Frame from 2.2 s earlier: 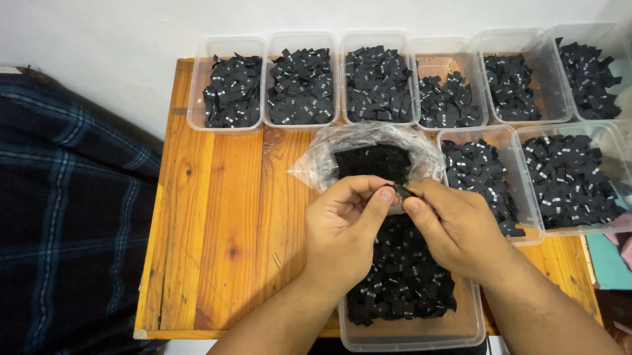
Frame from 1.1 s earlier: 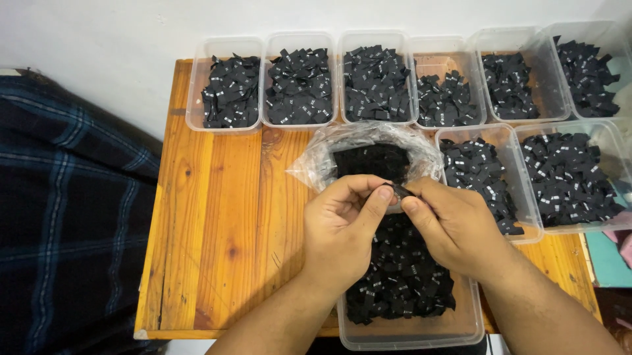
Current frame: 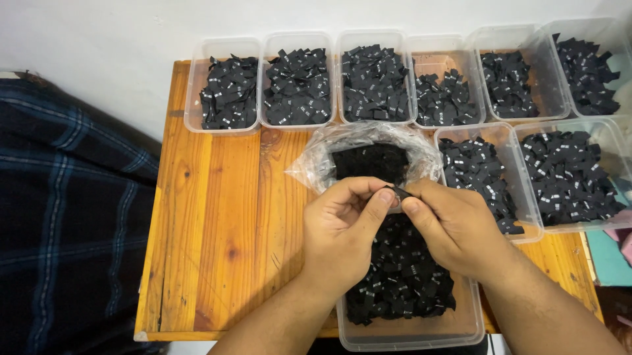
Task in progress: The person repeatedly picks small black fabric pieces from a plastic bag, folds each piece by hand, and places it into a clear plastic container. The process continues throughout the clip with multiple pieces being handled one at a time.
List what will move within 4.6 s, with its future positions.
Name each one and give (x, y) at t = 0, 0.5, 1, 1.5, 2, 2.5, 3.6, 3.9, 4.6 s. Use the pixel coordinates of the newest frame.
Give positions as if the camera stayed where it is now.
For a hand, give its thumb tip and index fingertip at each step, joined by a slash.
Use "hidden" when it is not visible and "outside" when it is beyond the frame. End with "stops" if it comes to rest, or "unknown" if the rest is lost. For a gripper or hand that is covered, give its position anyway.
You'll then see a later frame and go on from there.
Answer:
pink-handled thread snips: (406, 195) (406, 195) (406, 195) (406, 196) (407, 196) (443, 203) (453, 210) (525, 176) outside
small black fabric label: (390, 187) (390, 188) (391, 189) (392, 190) (393, 191) (401, 196) (405, 202) hidden hidden
left hand: (390, 192)/(391, 188) (387, 192)/(388, 188) (390, 192)/(391, 188) (391, 192)/(392, 188) (392, 193)/(394, 186) (393, 196)/(404, 191) (398, 204)/(395, 175) (390, 217)/(396, 201) (368, 194)/(371, 176)
right hand: (413, 196)/(398, 206) (412, 198)/(399, 205) (413, 197)/(400, 208) (412, 196)/(399, 206) (412, 197)/(399, 208) (424, 214)/(414, 196) (415, 208)/(418, 209) (482, 170)/(487, 172) (631, 98)/outside

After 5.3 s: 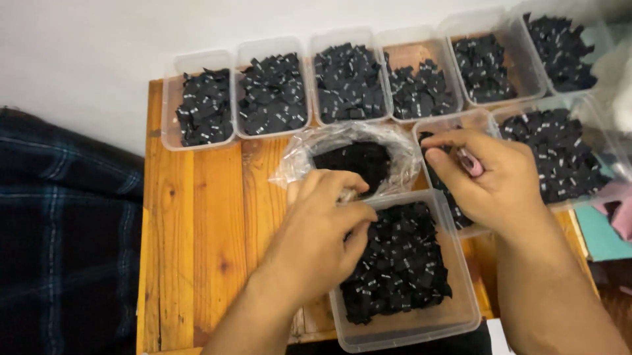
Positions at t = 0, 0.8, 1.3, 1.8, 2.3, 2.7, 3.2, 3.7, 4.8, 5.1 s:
pink-handled thread snips: (467, 161) (445, 188) (436, 222) (444, 208) (444, 210) (443, 207) (449, 208) (409, 202) (396, 208) (396, 210)
small black fabric label: hidden hidden (389, 219) (392, 216) (391, 210) (391, 208) (395, 210) (365, 199) (378, 205) (378, 206)
left hand: (366, 223)/(372, 220) (371, 233)/(387, 221) (382, 232)/(379, 214) (385, 234)/(385, 212) (388, 217)/(389, 203) (382, 214)/(384, 206) (391, 219)/(392, 209) (361, 205)/(365, 199) (375, 210)/(379, 209) (375, 209)/(380, 211)
right hand: (433, 152)/(429, 144) (417, 178)/(411, 163) (401, 226)/(398, 219) (407, 207)/(406, 211) (402, 207)/(400, 206) (403, 209)/(396, 197) (406, 206)/(405, 203) (413, 211)/(389, 207) (401, 219)/(388, 220) (401, 220)/(386, 218)

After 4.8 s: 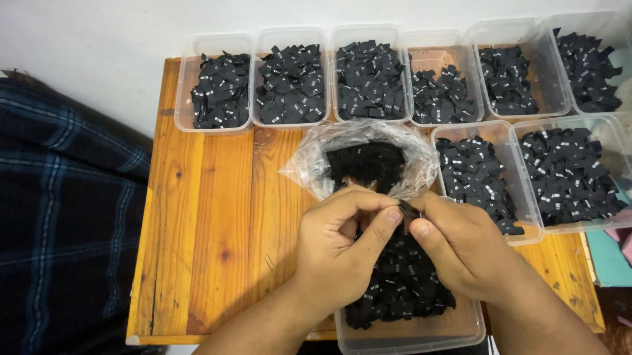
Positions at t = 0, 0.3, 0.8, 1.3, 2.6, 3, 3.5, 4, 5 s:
pink-handled thread snips: (413, 212) (412, 213) (412, 214) (411, 214) (404, 207) (404, 208) (406, 203) (415, 199) (444, 217)
small black fabric label: (400, 206) (399, 207) (400, 209) (399, 209) (391, 200) (393, 203) (393, 200) (383, 190) (406, 215)
left hand: (396, 212)/(400, 210) (396, 210)/(401, 213) (398, 212)/(402, 215) (398, 213)/(401, 214) (387, 203)/(392, 204) (389, 208)/(394, 209) (386, 203)/(392, 200) (378, 197)/(384, 183) (400, 216)/(407, 211)
right hand: (419, 223)/(402, 223) (418, 225)/(400, 221) (418, 225)/(404, 227) (418, 224)/(393, 211) (410, 215)/(426, 237) (409, 218)/(424, 237) (413, 212)/(429, 234) (416, 210)/(408, 190) (410, 219)/(413, 218)

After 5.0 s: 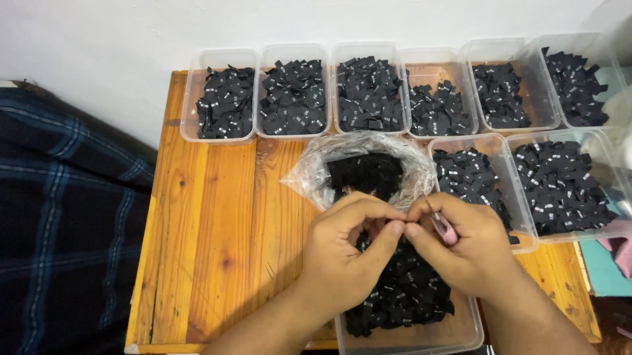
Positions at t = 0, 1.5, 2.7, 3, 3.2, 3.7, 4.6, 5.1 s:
pink-handled thread snips: (441, 225) (442, 221) (435, 221) (415, 214) (408, 215) stops
small black fabric label: (405, 222) (397, 208) (394, 209) (385, 204) (391, 207) (396, 217) stops
left hand: (399, 223)/(405, 218) (393, 216)/(396, 209) (390, 215)/(394, 207) (380, 208)/(385, 203) (385, 212)/(389, 206) (393, 218)/(397, 214) stops
right hand: (409, 227)/(411, 226) (413, 220)/(408, 213) (408, 227)/(405, 208) (422, 221)/(393, 209) (412, 226)/(393, 212) (412, 229)/(400, 228) (412, 227)/(405, 231) (413, 225)/(407, 233)

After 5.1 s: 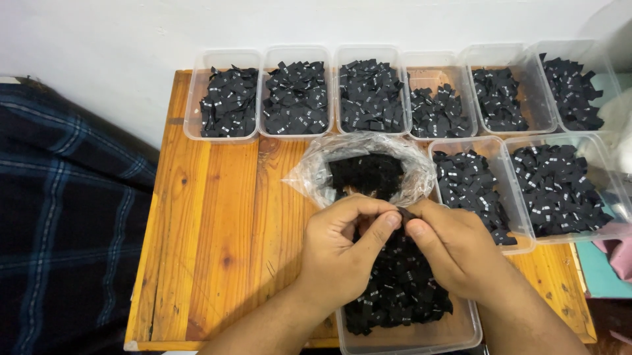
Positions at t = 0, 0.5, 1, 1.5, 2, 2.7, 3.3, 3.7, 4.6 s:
pink-handled thread snips: (407, 216) (407, 217) (409, 214) (438, 223) (443, 226) (443, 226) (443, 226) (442, 226) (497, 191)
left hand: (395, 216)/(398, 215) (394, 216)/(396, 211) (395, 216)/(397, 211) (398, 219)/(400, 198) (401, 222)/(404, 205) (403, 225)/(405, 213) (403, 224)/(405, 213) (403, 224)/(406, 216) (398, 266)/(392, 272)
right hand: (413, 224)/(408, 233) (412, 225)/(401, 225) (415, 223)/(406, 227) (412, 227)/(415, 208) (413, 224)/(418, 214) (416, 225)/(419, 217) (416, 224)/(420, 218) (416, 224)/(420, 219) (466, 193)/(469, 194)

